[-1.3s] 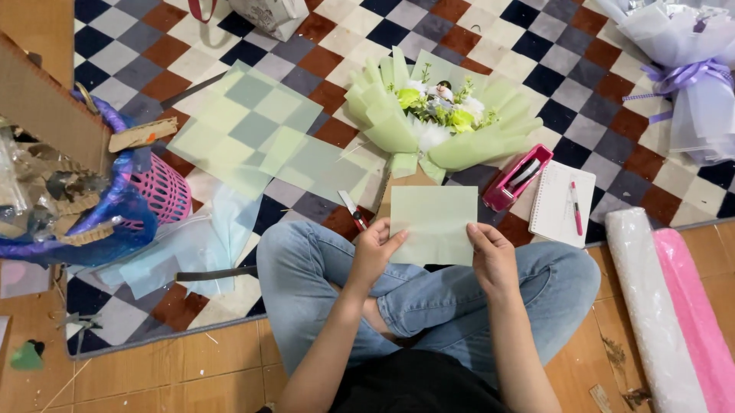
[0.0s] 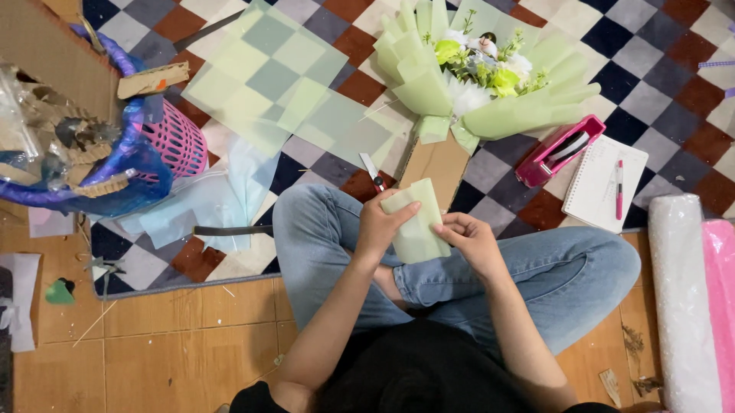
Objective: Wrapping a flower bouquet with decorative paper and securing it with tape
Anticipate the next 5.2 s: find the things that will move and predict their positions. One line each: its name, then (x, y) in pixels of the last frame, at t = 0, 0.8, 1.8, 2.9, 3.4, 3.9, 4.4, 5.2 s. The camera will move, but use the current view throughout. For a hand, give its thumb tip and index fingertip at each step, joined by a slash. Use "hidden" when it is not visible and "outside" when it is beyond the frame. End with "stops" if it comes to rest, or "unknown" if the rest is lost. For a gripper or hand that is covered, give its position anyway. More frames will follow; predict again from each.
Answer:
small pale green wrapping paper sheet: (417, 221) (408, 220) (427, 218) (407, 189) stops
left hand: (421, 205)/(408, 194) (407, 199)/(384, 168) (436, 223)/(424, 218) (432, 206)/(412, 196) (428, 207)/(408, 197) (429, 205)/(412, 197) (431, 197)/(414, 188) (429, 198)/(409, 189)
right hand: (431, 229)/(433, 222) (432, 234)/(431, 229) (447, 191)/(449, 192) (430, 208)/(435, 201) (428, 208)/(430, 202) (427, 206)/(428, 200) (430, 199)/(434, 194) (425, 204)/(425, 197)

